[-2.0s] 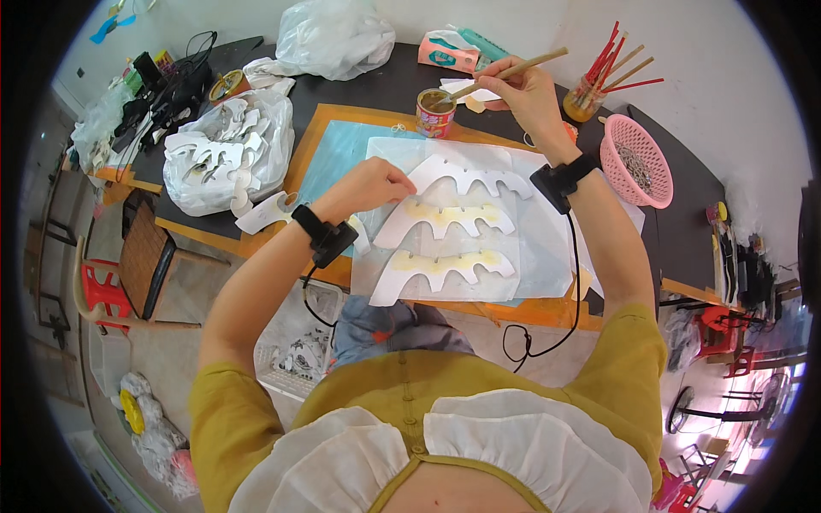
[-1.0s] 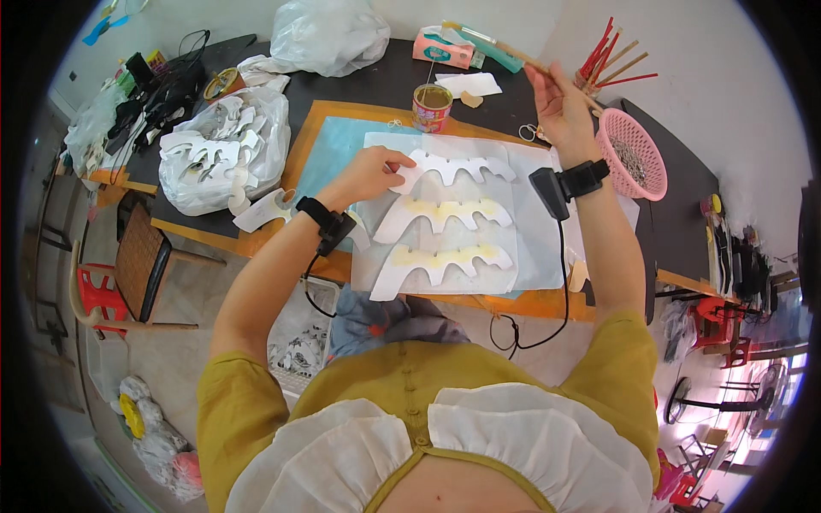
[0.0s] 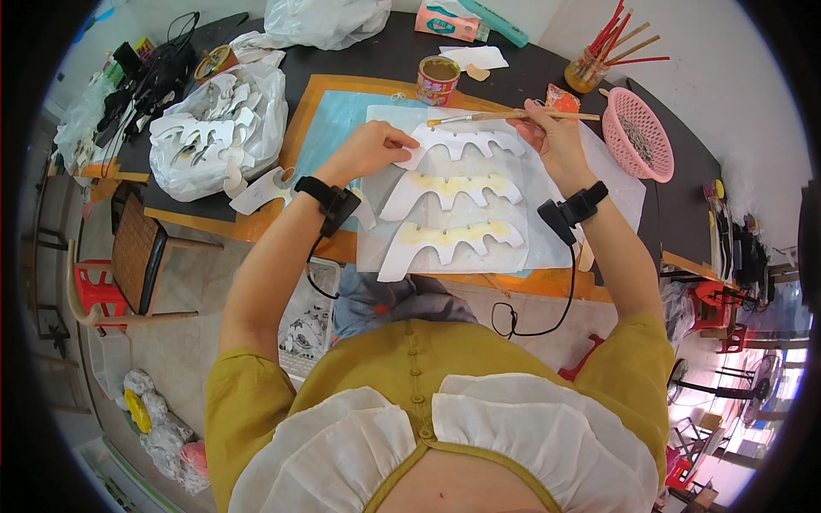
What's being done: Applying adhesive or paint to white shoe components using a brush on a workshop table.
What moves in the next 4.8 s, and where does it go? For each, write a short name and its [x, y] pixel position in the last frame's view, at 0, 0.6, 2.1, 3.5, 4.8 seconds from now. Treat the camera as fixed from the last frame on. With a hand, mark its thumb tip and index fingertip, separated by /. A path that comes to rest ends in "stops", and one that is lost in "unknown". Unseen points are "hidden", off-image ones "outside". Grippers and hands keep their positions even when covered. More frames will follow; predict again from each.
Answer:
wooden-handled glue brush: [513, 115] [514, 115] [509, 113] [524, 138] [533, 141]
right hand: [530, 102]/[525, 107] [522, 105]/[523, 112] [512, 106]/[514, 109] [521, 138]/[523, 137] [531, 141]/[533, 138]

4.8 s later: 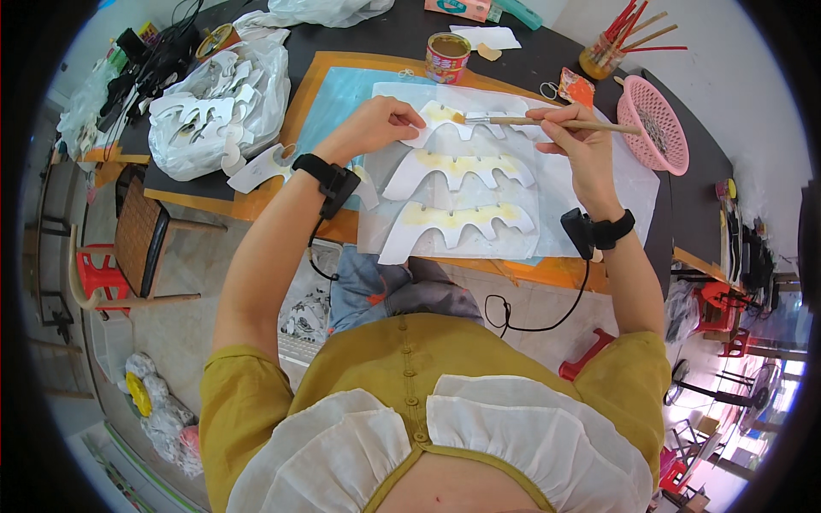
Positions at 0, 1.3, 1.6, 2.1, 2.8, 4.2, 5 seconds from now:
wooden-handled glue brush: [546, 122] [593, 112] [546, 31] [546, 36] [587, 14] [558, 32] [588, 47]
right hand: [545, 122]/[547, 119] [577, 127]/[580, 131] [536, 29]/[535, 25] [548, 26]/[550, 27] [606, 18]/[599, 19] [580, 30]/[573, 35] [629, 55]/[615, 57]

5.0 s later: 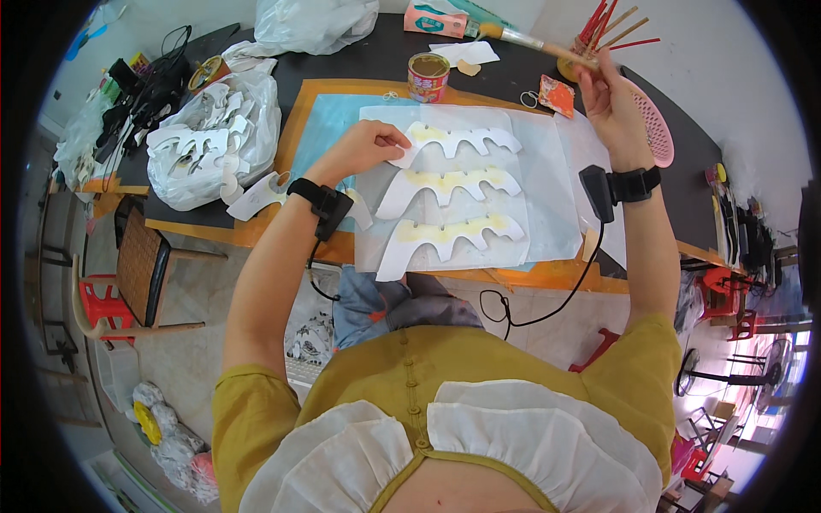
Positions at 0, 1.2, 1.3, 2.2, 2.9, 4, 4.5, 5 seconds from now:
wooden-handled glue brush: [562, 53] [560, 121] [554, 126] [538, 130] [547, 141] [572, 149] [577, 157] [572, 150]
right hand: [602, 55]/[589, 59] [595, 111]/[586, 110] [582, 119]/[573, 119] [554, 126]/[551, 124] [564, 138]/[562, 136] [576, 155]/[583, 159] [579, 165]/[586, 178] [569, 160]/[578, 172]

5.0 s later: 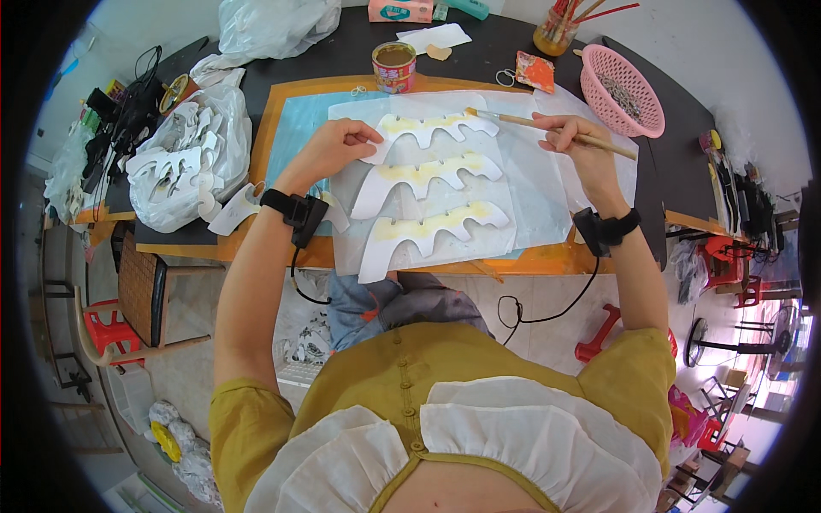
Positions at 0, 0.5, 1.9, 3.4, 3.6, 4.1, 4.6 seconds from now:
wooden-handled glue brush: [553, 127] [565, 130] [553, 135] [509, 150] [509, 148] [506, 152] [549, 108]
right hand: [551, 137]/[561, 149] [562, 142]/[572, 152] [550, 144]/[556, 157] [508, 167]/[514, 176] [513, 164]/[517, 175] [515, 169]/[515, 181] [562, 124]/[568, 130]

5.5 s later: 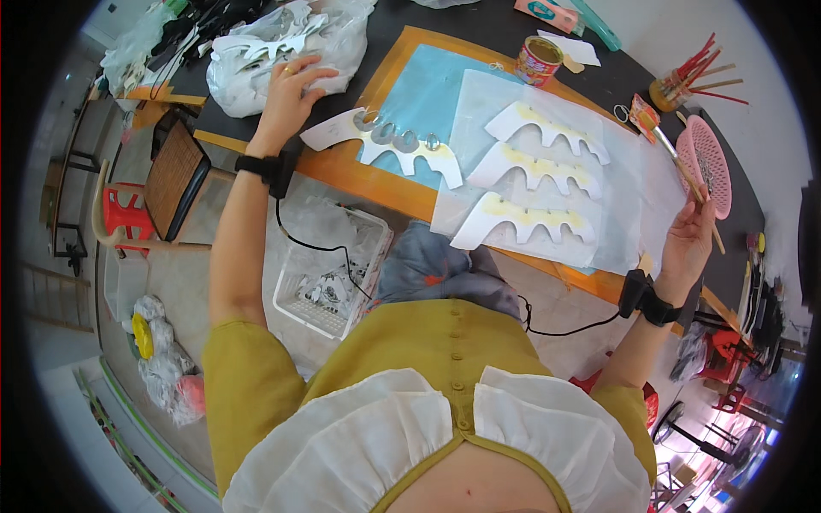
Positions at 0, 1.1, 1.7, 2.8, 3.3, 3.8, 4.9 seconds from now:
wooden-handled glue brush: [681, 169] [569, 119] [621, 50] [539, 107] [526, 119] [510, 134] [506, 185]
left hand: [318, 93]/[333, 72] [408, 188]/[410, 155] [402, 181]/[408, 157] stops
right hand: [709, 210]/[704, 190] [569, 123]/[575, 114] [609, 41]/[612, 41] [560, 91]/[562, 92] unknown

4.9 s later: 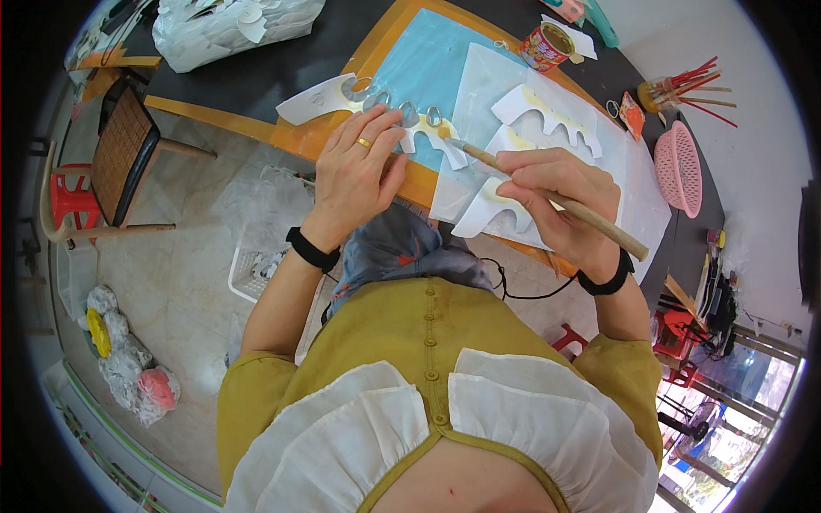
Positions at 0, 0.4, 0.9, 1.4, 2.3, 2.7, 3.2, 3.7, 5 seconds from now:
wooden-handled glue brush: [536, 183] [543, 168] [553, 154] [552, 155] [631, 166] [660, 171] [672, 176] [695, 169] [636, 72]
white shoe piece with metal rings: [384, 114] [384, 114] [384, 114] [384, 114] [380, 118] [390, 135] [376, 126] stops
white scalloped shoe piece: outside outside outside outside outside outside outside outside [416, 68]
right hand: [504, 189]/[516, 176] [511, 171]/[517, 163] [530, 161]/[539, 153] [540, 166]/[539, 162] [634, 187]/[644, 190] [667, 189]/[674, 192] [691, 209]/[694, 210] [714, 194]/[715, 195] [647, 69]/[644, 68]

